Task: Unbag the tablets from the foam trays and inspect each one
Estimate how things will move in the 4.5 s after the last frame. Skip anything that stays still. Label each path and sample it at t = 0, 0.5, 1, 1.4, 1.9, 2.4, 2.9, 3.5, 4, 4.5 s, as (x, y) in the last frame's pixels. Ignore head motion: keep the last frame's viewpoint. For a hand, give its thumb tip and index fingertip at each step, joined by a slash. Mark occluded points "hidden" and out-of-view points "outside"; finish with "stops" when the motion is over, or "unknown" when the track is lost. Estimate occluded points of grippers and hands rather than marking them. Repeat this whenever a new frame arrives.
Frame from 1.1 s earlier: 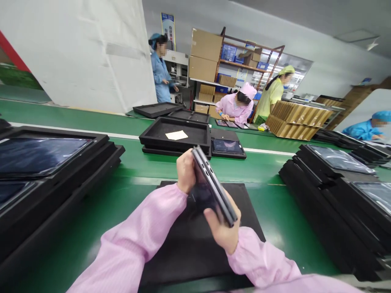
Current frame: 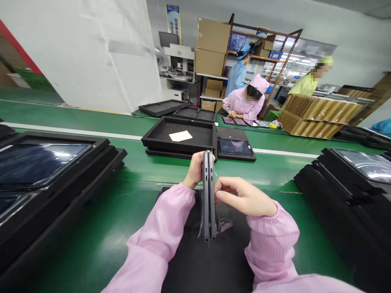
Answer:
pair of gray tablets in plastic film: (208, 196) (218, 199) (218, 200) (218, 202) (217, 202) (221, 200) (225, 196) (222, 206) (222, 213) (225, 193)
left hand: (203, 149)/(210, 164) (212, 153)/(223, 165) (211, 153)/(224, 166) (212, 155)/(225, 168) (211, 155)/(224, 167) (213, 155)/(220, 169) (214, 155)/(216, 168) (215, 160)/(223, 171) (218, 165)/(229, 176) (214, 152)/(213, 166)
right hand: (212, 194)/(219, 200) (223, 201)/(232, 207) (213, 212)/(231, 210) (218, 210)/(230, 212) (218, 222)/(229, 214) (226, 218)/(232, 210) (232, 212)/(238, 204) (230, 228)/(235, 216) (233, 228)/(236, 228) (222, 213)/(234, 202)

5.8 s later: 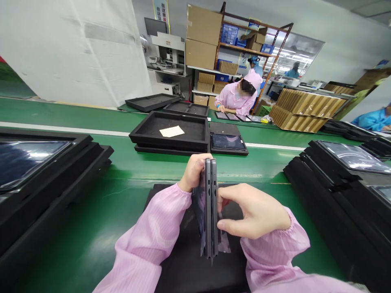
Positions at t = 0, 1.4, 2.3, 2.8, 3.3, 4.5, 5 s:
pair of gray tablets in plastic film: (210, 208) (213, 224) (211, 225) (212, 226) (208, 234) (198, 211) (204, 205)
left hand: (205, 158)/(209, 172) (210, 176)/(211, 183) (209, 174)/(211, 182) (211, 175)/(211, 182) (197, 164)/(202, 176) (195, 152)/(201, 159) (196, 152)/(199, 159)
right hand: (219, 225)/(223, 219) (210, 233)/(227, 236) (214, 223)/(228, 235) (209, 225)/(228, 235) (206, 246)/(222, 267) (201, 232)/(207, 242) (212, 218)/(218, 229)

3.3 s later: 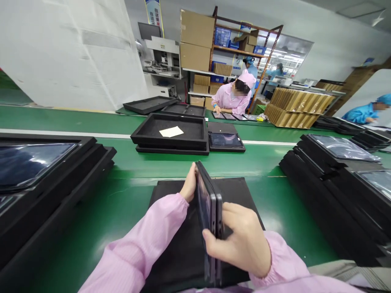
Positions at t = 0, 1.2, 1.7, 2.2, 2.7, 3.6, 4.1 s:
pair of gray tablets in plastic film: (210, 218) (200, 199) (206, 194) (208, 193) (207, 195) (209, 210) (208, 217)
left hand: (197, 159)/(202, 170) (196, 148)/(201, 154) (196, 147)/(199, 154) (196, 150)/(199, 155) (198, 150)/(201, 155) (206, 160)/(208, 159) (208, 164)/(216, 163)
right hand: (209, 224)/(224, 240) (204, 216)/(210, 224) (214, 205)/(219, 214) (215, 204)/(221, 213) (214, 209)/(221, 216) (209, 229)/(223, 234) (201, 228)/(220, 235)

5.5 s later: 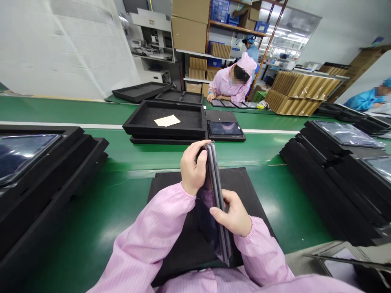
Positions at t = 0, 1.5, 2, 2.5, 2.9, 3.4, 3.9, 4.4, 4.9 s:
pair of gray tablets in plastic film: (215, 202) (209, 184) (215, 196) (214, 191) (215, 195) (212, 188) (214, 181) (213, 209) (217, 216)
left hand: (203, 150)/(212, 144) (198, 140)/(205, 150) (205, 149)/(211, 155) (204, 147)/(210, 153) (206, 149)/(212, 154) (201, 144)/(207, 154) (203, 142)/(210, 148) (200, 166)/(209, 163) (203, 170)/(212, 167)
right hand: (210, 207)/(223, 210) (198, 220)/(215, 218) (226, 221)/(232, 228) (219, 215)/(232, 225) (219, 223)/(232, 226) (221, 213)/(227, 220) (225, 202)/(229, 212) (215, 226)/(236, 237) (223, 217)/(239, 237)

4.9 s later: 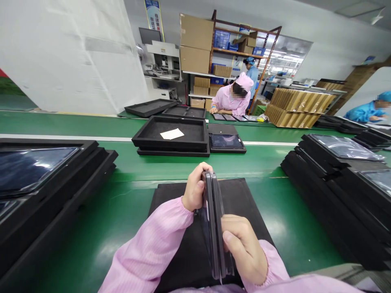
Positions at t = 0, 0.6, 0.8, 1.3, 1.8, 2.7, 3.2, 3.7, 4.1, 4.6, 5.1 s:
pair of gray tablets in plastic film: (214, 225) (212, 225) (206, 227) (205, 204) (204, 202) (209, 205) (210, 205) (207, 219) (210, 227) (206, 223) (206, 225)
right hand: (220, 227)/(235, 248) (209, 252)/(232, 263) (206, 265)/(224, 273) (197, 269)/(219, 256) (214, 226)/(223, 246) (213, 239)/(228, 252) (217, 236)/(230, 247) (216, 208)/(213, 179) (207, 193)/(202, 158) (203, 202)/(202, 164) (206, 196)/(205, 169)

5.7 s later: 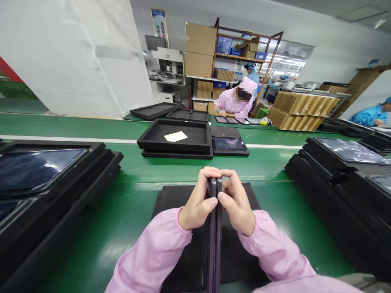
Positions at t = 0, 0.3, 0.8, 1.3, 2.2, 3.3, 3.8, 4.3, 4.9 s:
pair of gray tablets in plastic film: (214, 234) (187, 239) (177, 240) (200, 229) (206, 230) (208, 230) stops
left hand: (218, 200)/(219, 180) (190, 194)/(194, 178) (180, 220)/(187, 187) (195, 208)/(208, 186) (202, 201)/(212, 184) (205, 197)/(214, 181) (205, 194)/(212, 181) (205, 197)/(213, 182) (209, 201)/(214, 182)
right hand: (214, 193)/(213, 178) (210, 193)/(214, 177) (202, 197)/(206, 173) (205, 202)/(200, 174) (210, 204)/(203, 173) (212, 198)/(206, 171) (212, 201)/(206, 170) (213, 193)/(207, 171) (213, 202)/(207, 171)

